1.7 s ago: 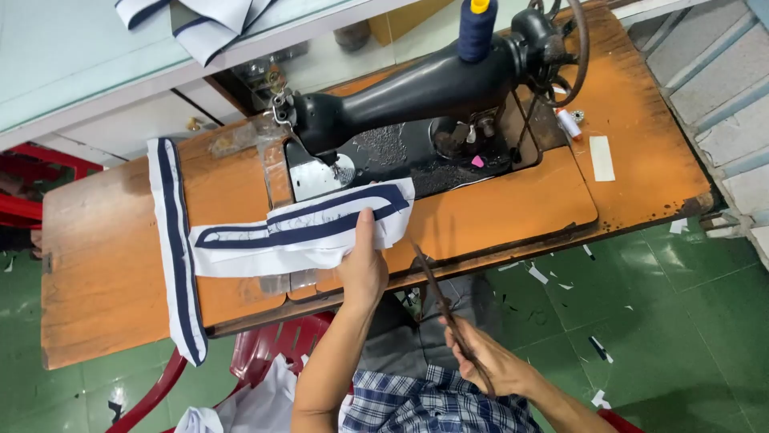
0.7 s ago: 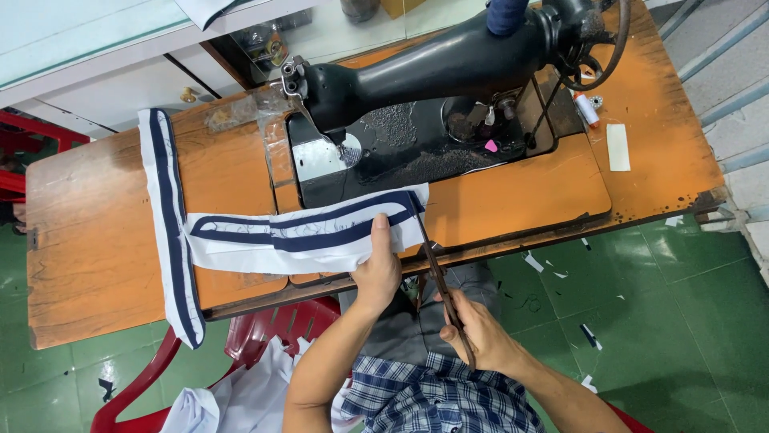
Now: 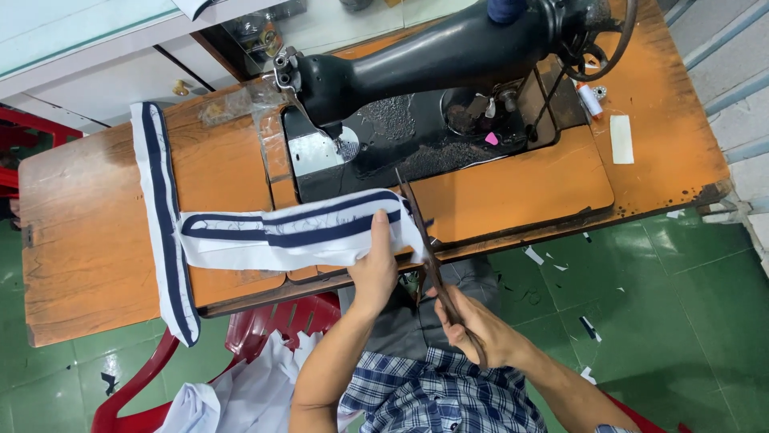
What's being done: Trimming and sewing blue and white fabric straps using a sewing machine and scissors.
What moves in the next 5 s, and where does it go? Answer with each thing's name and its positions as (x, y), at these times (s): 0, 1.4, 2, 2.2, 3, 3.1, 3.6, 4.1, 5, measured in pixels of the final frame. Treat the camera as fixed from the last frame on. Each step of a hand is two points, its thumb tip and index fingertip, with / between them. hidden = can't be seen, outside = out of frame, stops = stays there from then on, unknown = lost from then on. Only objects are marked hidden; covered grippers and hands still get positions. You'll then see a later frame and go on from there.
white and navy fabric strap: (300, 232) (300, 242) (300, 239) (302, 239) (307, 220) (307, 216) (300, 209) (281, 231) (281, 233)
large dark metal scissors: (437, 279) (433, 285) (438, 283) (439, 283) (450, 287) (450, 288) (459, 315) (456, 343) (447, 341)
left hand: (381, 215)/(373, 203) (377, 231)/(352, 220) (388, 233)/(377, 219) (390, 235)/(377, 222) (399, 234)/(398, 224) (399, 236)/(397, 227) (387, 258)/(381, 245) (380, 292)/(376, 280) (384, 300)/(379, 288)
right hand: (442, 318)/(424, 302) (432, 326)/(426, 305) (447, 328)/(428, 308) (443, 326)/(430, 305) (458, 332)/(448, 317) (462, 332)/(448, 317) (466, 357)/(461, 347) (469, 395)/(463, 370) (457, 381)/(451, 367)

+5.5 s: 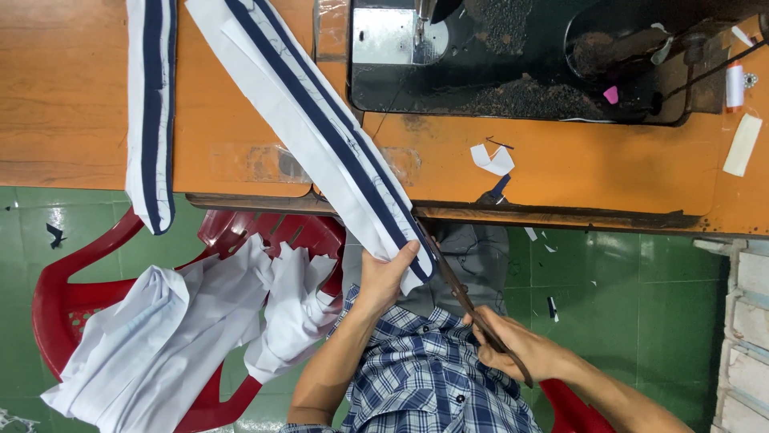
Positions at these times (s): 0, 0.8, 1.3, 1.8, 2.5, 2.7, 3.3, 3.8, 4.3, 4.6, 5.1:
white and navy fabric strap: (312, 130) (331, 143) (325, 145) (335, 161) (347, 181) (345, 182) (360, 207) (362, 212) (370, 220) (373, 225) (358, 214)
large dark metal scissors: (459, 292) (457, 300) (458, 302) (459, 301) (453, 307) (453, 307) (451, 303) (451, 305) (449, 301) (445, 299) (438, 294)
left hand: (415, 244)/(405, 225) (395, 216)/(396, 204) (392, 219)/(391, 206) (399, 236)/(400, 220) (389, 224)/(394, 211) (392, 228)/(400, 215) (405, 253)/(415, 237) (383, 217)/(386, 204) (394, 228)/(394, 210) (396, 239)/(395, 214) (365, 199)/(367, 182)
right hand: (474, 348)/(462, 329) (465, 358)/(453, 320) (463, 347)/(456, 333) (466, 347)/(456, 326) (451, 347)/(449, 339) (454, 343)/(456, 341) (456, 339)/(454, 333) (447, 343)/(449, 335) (451, 342)/(464, 335) (444, 338)/(435, 317) (438, 339)/(431, 307)

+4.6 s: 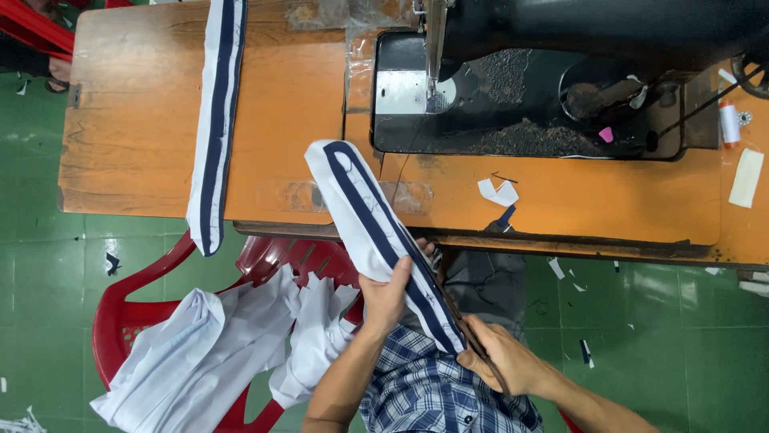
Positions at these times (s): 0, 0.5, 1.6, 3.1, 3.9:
white and navy fabric strap: (389, 247) (376, 235) (379, 260) (404, 285) (404, 290)
large dark metal scissors: (457, 319) (452, 315) (446, 310) (444, 299) (441, 291)
left hand: (409, 258)/(409, 237) (381, 222)/(385, 208) (355, 236)/(359, 214) (395, 249)/(388, 231) (399, 254)/(392, 237)
right hand: (454, 354)/(448, 337) (451, 358)/(445, 328) (440, 353)/(437, 333) (441, 341)/(441, 320) (447, 336)/(451, 328)

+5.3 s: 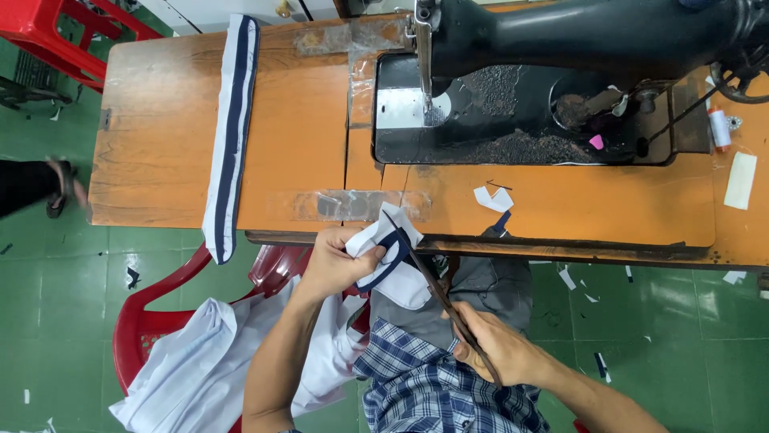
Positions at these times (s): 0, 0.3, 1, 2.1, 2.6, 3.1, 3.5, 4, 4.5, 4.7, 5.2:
large dark metal scissors: (442, 298) (443, 299) (439, 290) (442, 291) (445, 289) (450, 289) stops
left hand: (382, 251)/(356, 263) (383, 254)/(359, 268) (392, 261)/(374, 273) (394, 248)/(385, 269) (396, 248)/(387, 269) (396, 250)/(384, 266) (396, 250)/(381, 264) (396, 250)/(376, 264) stops
right hand: (445, 352)/(441, 322) (449, 346)/(446, 332) (449, 345)/(443, 328) (439, 339)/(437, 316) (449, 346)/(446, 323) (458, 340)/(454, 325) (464, 339)/(457, 324) (466, 337)/(461, 323) (464, 335)/(468, 326) (468, 341)/(460, 324) (464, 341)/(462, 321)

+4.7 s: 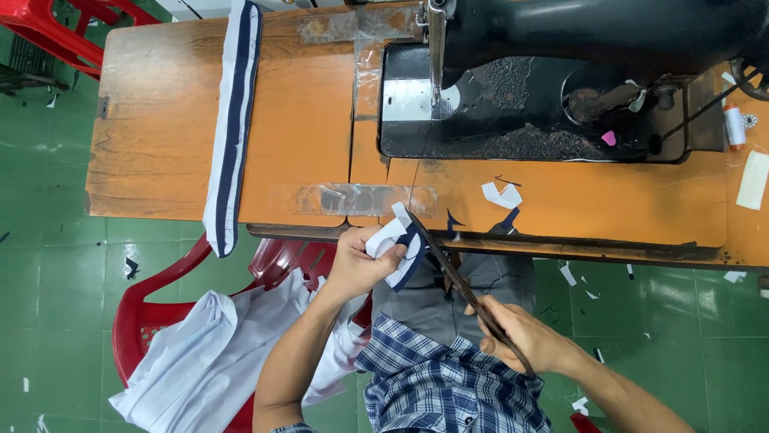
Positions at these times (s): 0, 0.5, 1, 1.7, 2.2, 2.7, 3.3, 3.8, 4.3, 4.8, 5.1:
white and navy fabric strap: (398, 250) (398, 250) (396, 249) (394, 250) (258, 104) (292, 131) (292, 131) (288, 138) (353, 235) (434, 269) (454, 263)
large dark metal scissors: (463, 286) (462, 285) (462, 286) (463, 287) (517, 243) (680, 253) outside stops
left hand: (404, 249)/(384, 262) (405, 248)/(377, 262) (399, 251)/(373, 259) (398, 251)/(379, 259) outside (543, 230)/(494, 171) (456, 194)/(464, 185) (297, 81)/(260, 97) (397, 260)/(382, 291) (441, 301)/(441, 295) (449, 292)/(455, 280)
right hand: (474, 339)/(466, 322) (470, 339)/(468, 319) (475, 340)/(467, 324) (474, 334)/(473, 324) (504, 301)/(499, 282) (606, 300)/(610, 281) (746, 195)/outside (738, 193)/(763, 179) (419, 282)/(410, 244) (475, 253)/(453, 215) (457, 250)/(456, 238)

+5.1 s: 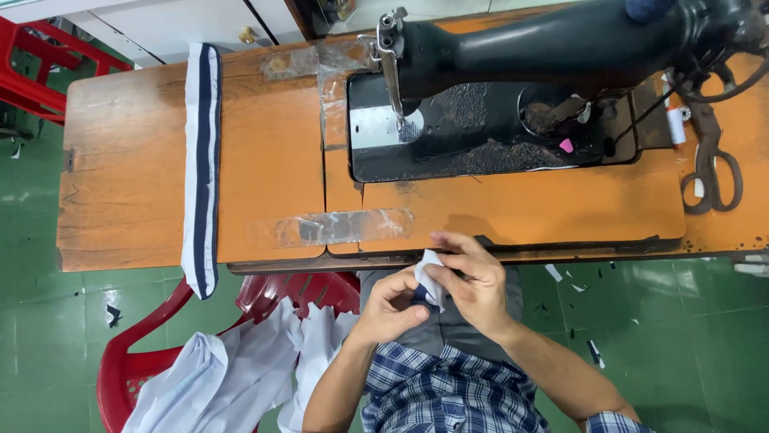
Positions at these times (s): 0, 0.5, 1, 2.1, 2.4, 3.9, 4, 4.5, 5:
white and navy fabric strap: (430, 280) (449, 292) (513, 338) (438, 304) (438, 289) (437, 275) (443, 268) (386, 218) (380, 199)
left hand: (426, 312)/(432, 298) (460, 292)/(448, 290) (442, 312)/(465, 313) (435, 295)/(423, 295) (423, 283)/(428, 291) (438, 294)/(416, 301) (443, 318)/(425, 316) (393, 327)/(383, 324) (393, 167)/(378, 159)
right hand: (430, 268)/(428, 257) (440, 302)/(443, 279) (591, 338)/(582, 333) (427, 293)/(437, 301) (435, 294)/(445, 293) (473, 254)/(459, 230) (483, 221)/(474, 224) (360, 155)/(360, 150) (407, 162)/(410, 128)

